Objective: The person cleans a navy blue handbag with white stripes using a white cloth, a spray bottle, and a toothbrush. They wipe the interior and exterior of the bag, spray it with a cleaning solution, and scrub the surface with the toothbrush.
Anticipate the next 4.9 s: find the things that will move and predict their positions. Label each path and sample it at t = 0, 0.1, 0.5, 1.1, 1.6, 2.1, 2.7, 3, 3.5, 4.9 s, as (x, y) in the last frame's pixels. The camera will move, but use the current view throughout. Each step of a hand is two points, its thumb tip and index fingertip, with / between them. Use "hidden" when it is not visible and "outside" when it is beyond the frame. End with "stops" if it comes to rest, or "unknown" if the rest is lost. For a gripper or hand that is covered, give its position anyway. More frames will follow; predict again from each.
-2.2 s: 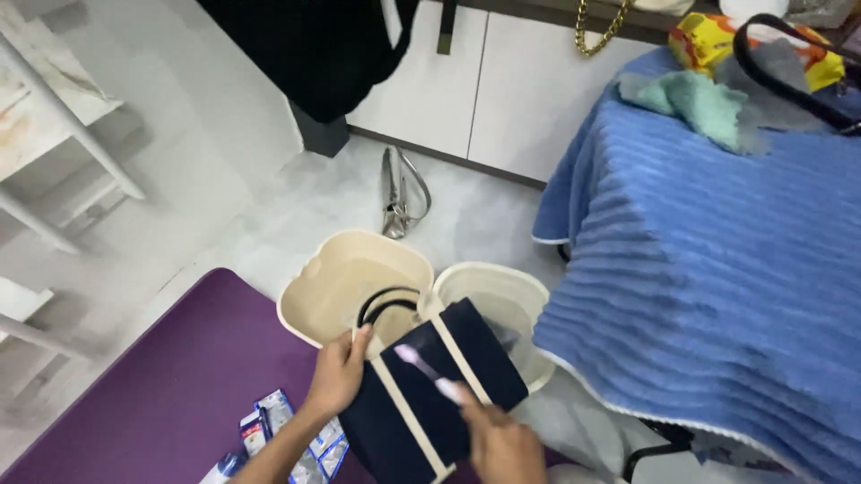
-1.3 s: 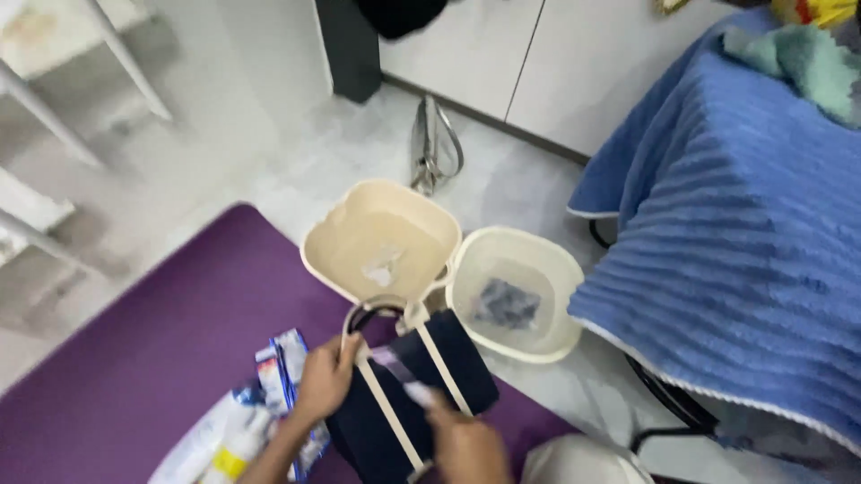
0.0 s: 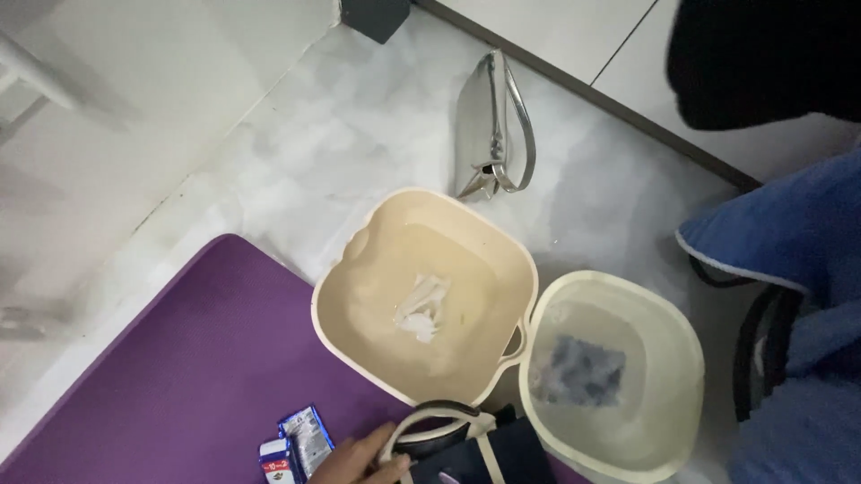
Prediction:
navy handbag with white stripes: (474, 457) (478, 457) outside outside outside stops
purple and white toothbrush: hidden hidden (502, 474) outside outside outside outside outside outside outside
strip of blue and white sachets: (299, 448) (299, 448) (299, 448) (299, 448) outside outside outside outside outside outside
left hand: (401, 461)/(404, 437) (391, 466)/(400, 439) outside/(399, 434) outside outside outside outside outside/(319, 450) outside outside

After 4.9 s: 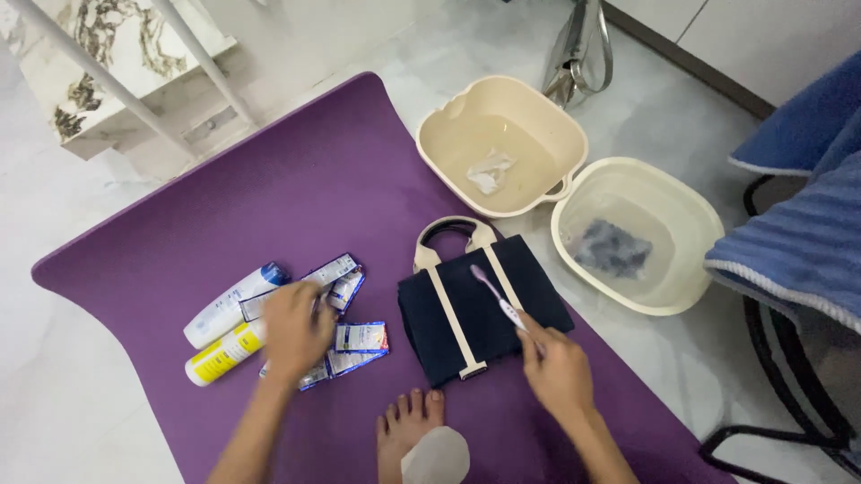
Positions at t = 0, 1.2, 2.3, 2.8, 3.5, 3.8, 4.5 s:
navy handbag with white stripes: (478, 309) (478, 309) (478, 309) (477, 325) (490, 357) (495, 355) (499, 362)
purple and white toothbrush: (502, 301) (503, 294) (502, 296) (514, 303) (490, 312) (466, 336) (510, 316)
yellow and white spray bottle: (229, 351) (356, 234) (236, 346) (214, 386) stops
strip of blue and white sachets: (334, 325) (322, 340) stops
left hand: (326, 308)/(319, 286) (352, 238)/(356, 187) (237, 367)/(235, 320) (433, 264)/(418, 267) (429, 278)/(441, 257) (422, 276)/(437, 258) (417, 283)/(434, 260)
right hand: (526, 338)/(522, 310) (520, 328)/(520, 306) (522, 329)/(521, 307) (531, 338)/(529, 310) (512, 357)/(510, 330) (488, 384)/(484, 345) (530, 361)/(527, 331)

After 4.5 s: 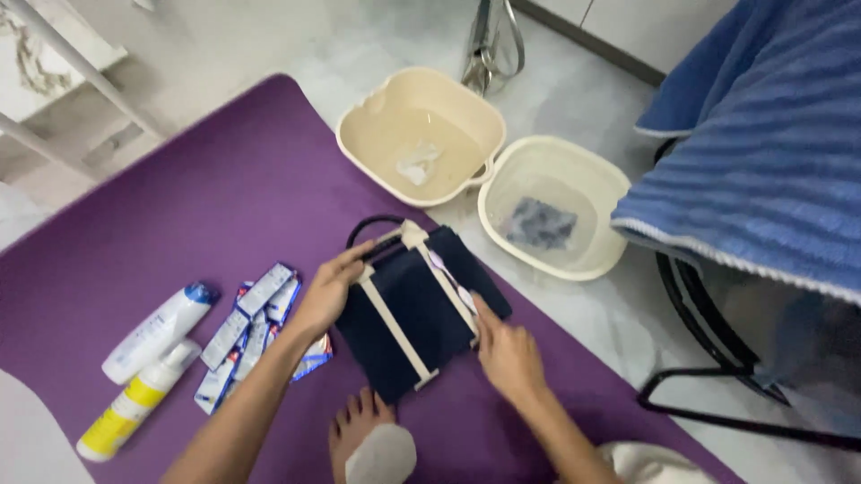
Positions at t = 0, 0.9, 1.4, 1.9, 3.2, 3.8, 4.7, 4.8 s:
purple and white toothbrush: (457, 286) (446, 306) (442, 296) (455, 287) (571, 239) (441, 288) (421, 323) (456, 297)
right hand: (482, 326)/(476, 298) (470, 341)/(467, 319) (457, 330)/(454, 339) (479, 323)/(470, 300) (589, 269)/(589, 256) (469, 330)/(458, 294) (455, 358)/(439, 326) (484, 339)/(471, 303)

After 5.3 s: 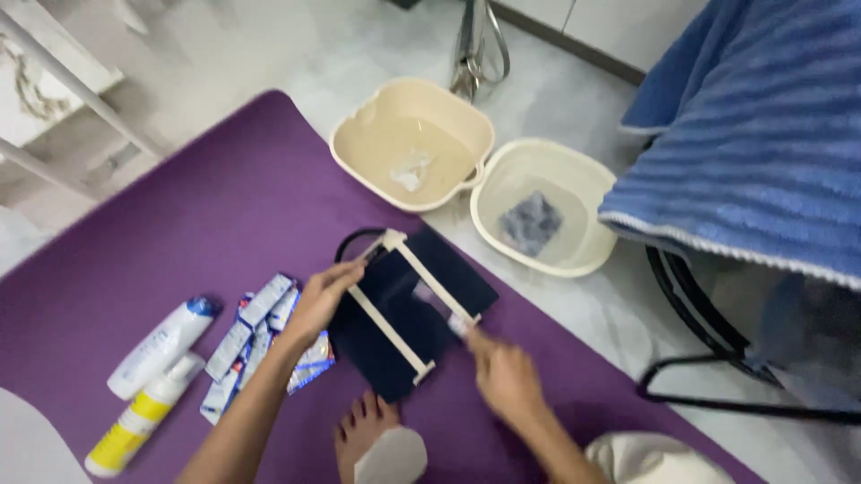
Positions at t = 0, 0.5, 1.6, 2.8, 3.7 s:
purple and white toothbrush: (449, 315) (414, 336) (430, 316) (525, 260) (546, 258)
left hand: (359, 271)/(364, 264) (352, 272)/(367, 266) (352, 272)/(364, 268) (383, 298)/(378, 287) (365, 268)/(370, 276)
right hand: (483, 356)/(468, 334) (459, 382)/(436, 345) (464, 362)/(448, 352) (536, 296)/(542, 281) (565, 288)/(562, 269)

